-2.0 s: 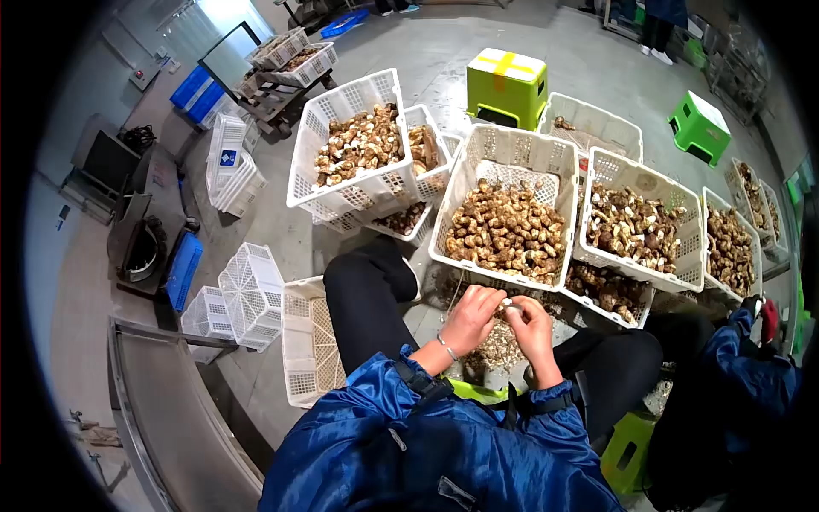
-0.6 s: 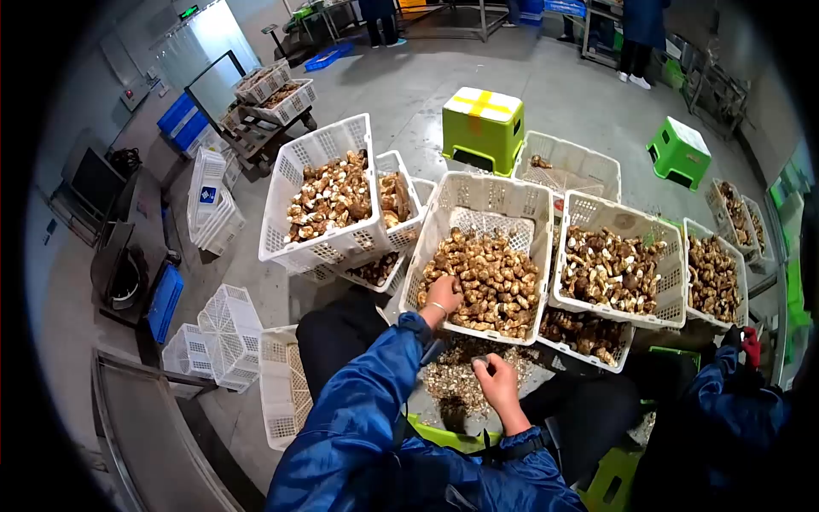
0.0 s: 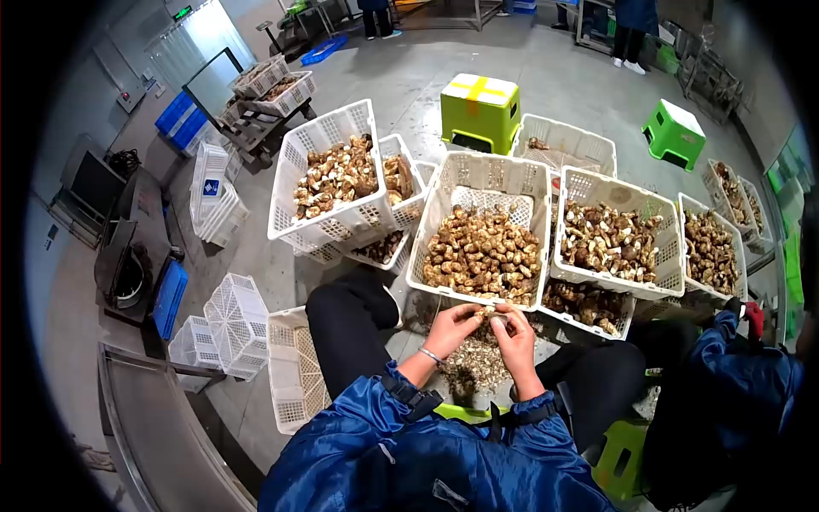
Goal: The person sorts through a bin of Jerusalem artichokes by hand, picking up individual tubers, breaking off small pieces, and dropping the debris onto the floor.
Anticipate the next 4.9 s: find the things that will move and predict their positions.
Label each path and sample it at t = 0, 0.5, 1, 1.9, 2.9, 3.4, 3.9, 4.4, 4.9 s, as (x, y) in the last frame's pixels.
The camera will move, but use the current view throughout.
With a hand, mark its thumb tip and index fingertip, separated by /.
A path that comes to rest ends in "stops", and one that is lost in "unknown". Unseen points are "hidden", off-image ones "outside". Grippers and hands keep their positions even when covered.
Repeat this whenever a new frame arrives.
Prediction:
small brown mushroom-like tuber: (485, 311) (486, 318) (486, 318) (484, 318) (483, 319) (480, 321) (481, 320) (473, 315) (397, 197)
left hand: (480, 319)/(480, 308) (480, 325)/(481, 316) (481, 325)/(481, 315) (479, 324)/(481, 314) (476, 320)/(480, 318) (472, 316)/(479, 314) (473, 317)/(478, 314) (475, 320)/(473, 305) (417, 204)/(415, 198)

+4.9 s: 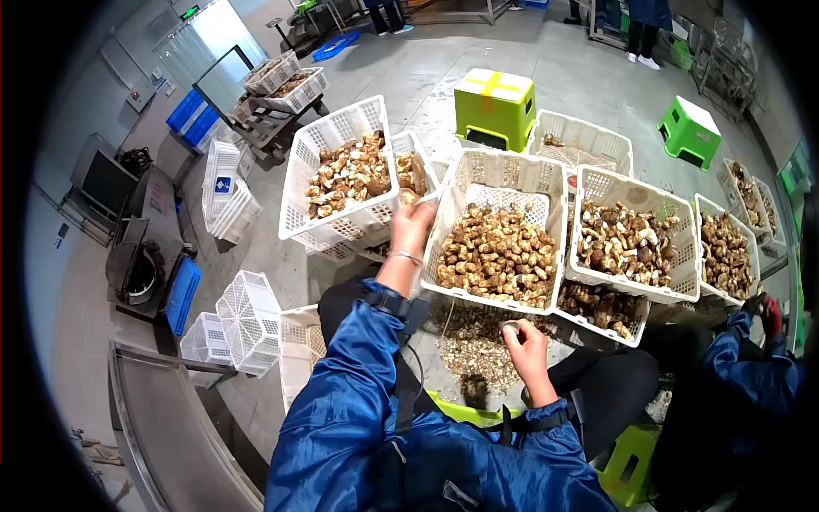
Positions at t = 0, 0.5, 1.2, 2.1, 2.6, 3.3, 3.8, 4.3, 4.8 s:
small brown mushroom-like tuber: hidden hidden (498, 319) (498, 322) (495, 324) (496, 322) (498, 325) (492, 328) (413, 220)
left hand: (431, 206)/(429, 199) (495, 262)/(485, 255) (496, 327)/(497, 311) (493, 325)/(496, 314) (490, 320)/(495, 316) (491, 324)/(497, 317) (490, 322)/(498, 326) (485, 319)/(492, 330) (381, 216)/(402, 216)

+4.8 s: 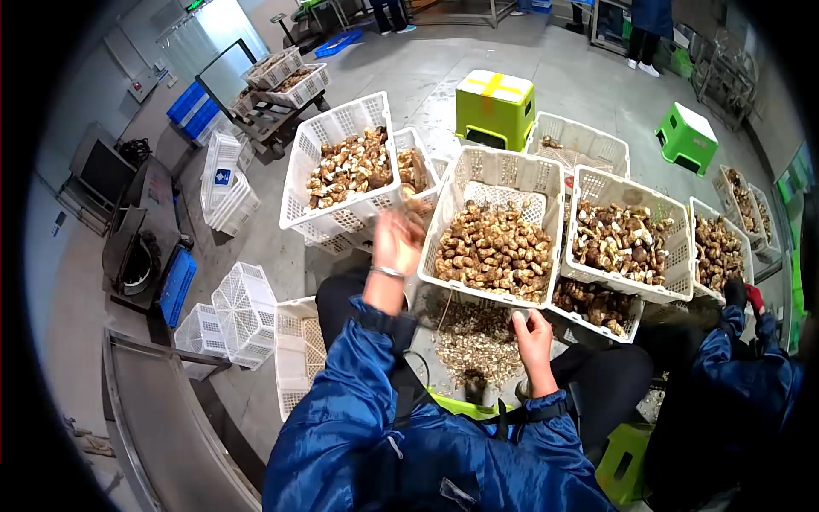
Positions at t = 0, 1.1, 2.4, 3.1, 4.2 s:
small brown mushroom-like tuber: hidden (492, 289) (492, 312) (493, 311) (486, 315)
left hand: (385, 204)/(405, 204) (489, 289)/(490, 277) (481, 310)/(487, 307) (490, 321)/(487, 306) (474, 305)/(485, 314)
right hand: (517, 314)/(521, 325) (515, 304)/(512, 302) (518, 312)/(515, 309) (513, 316)/(513, 312) (510, 317)/(506, 314)

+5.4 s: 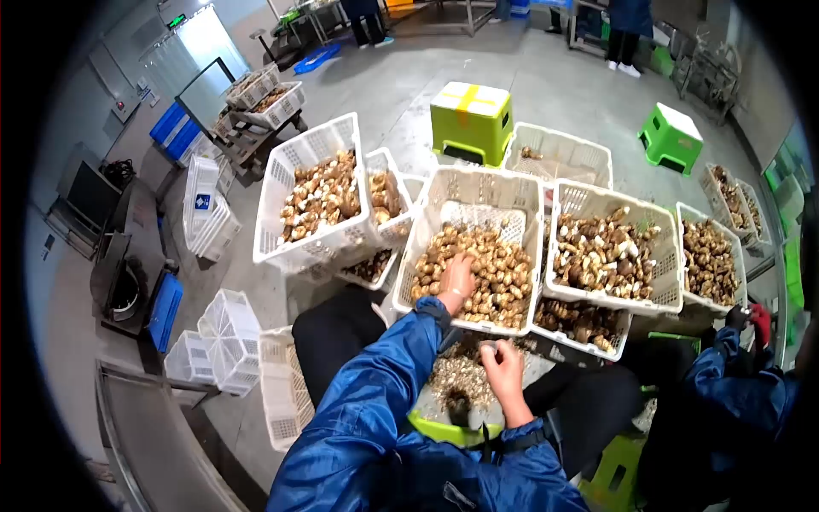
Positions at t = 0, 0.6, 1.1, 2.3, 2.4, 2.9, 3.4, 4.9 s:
small paring knife: (486, 343) (482, 343) (480, 352) (478, 360) (479, 358) (482, 355) (490, 352) (473, 356)
small brown mushroom-like tuber: hidden hidden (449, 299) (466, 352) stops
left hand: (472, 274)/(471, 260) (468, 275)/(465, 263) (458, 306)/(452, 293) (464, 361)/(462, 345) (464, 360)/(462, 346) (463, 363)/(462, 349) (464, 362)/(464, 347) (455, 348)/(467, 346)

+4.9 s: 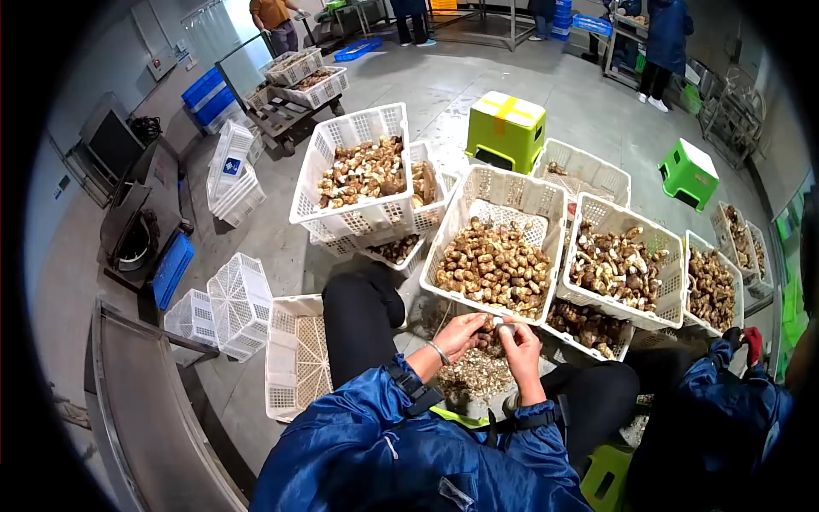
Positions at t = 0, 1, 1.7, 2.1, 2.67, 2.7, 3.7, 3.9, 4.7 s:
small paring knife: (500, 325) (502, 325) (508, 323) (517, 321) (513, 315) (511, 315) (505, 323) stops
small brown mushroom-like tuber: (490, 323) (495, 323) (489, 324) (424, 204) hidden hidden hidden hidden hidden
left hand: (484, 317)/(493, 318) (492, 321)/(497, 324) (483, 315)/(494, 330) (409, 205)/(421, 206) (504, 262)/(506, 251) (506, 263)/(508, 253) (487, 273)/(489, 273) (481, 282)/(484, 278) (480, 288)/(487, 284)

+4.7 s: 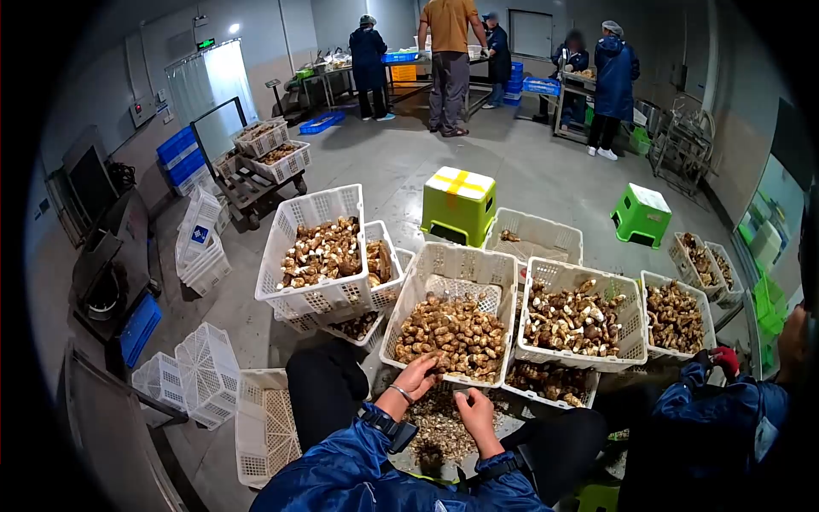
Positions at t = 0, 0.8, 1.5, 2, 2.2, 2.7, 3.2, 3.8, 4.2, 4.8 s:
small brown mushroom-like tuber: (440, 362) (442, 368) (443, 368) (444, 368) (445, 369) (445, 368) (446, 368) (446, 368) (448, 373) (453, 382)
left hand: (434, 358)/(441, 354) (438, 362)/(444, 357) (439, 365)/(446, 358) (438, 364)/(446, 358) (439, 365)/(446, 360) (440, 365)/(446, 359) (441, 366)/(447, 359) (441, 369)/(446, 360) (441, 371)/(447, 364) (451, 383)/(456, 376)
right hand: (458, 394)/(465, 401) (457, 394)/(461, 398) (457, 395)/(462, 400) (456, 395)/(459, 398) (456, 396)/(460, 399) (454, 396)/(458, 399) (454, 396)/(458, 398) (454, 395)/(459, 399) (471, 384)/(468, 381) (465, 387)/(464, 388)

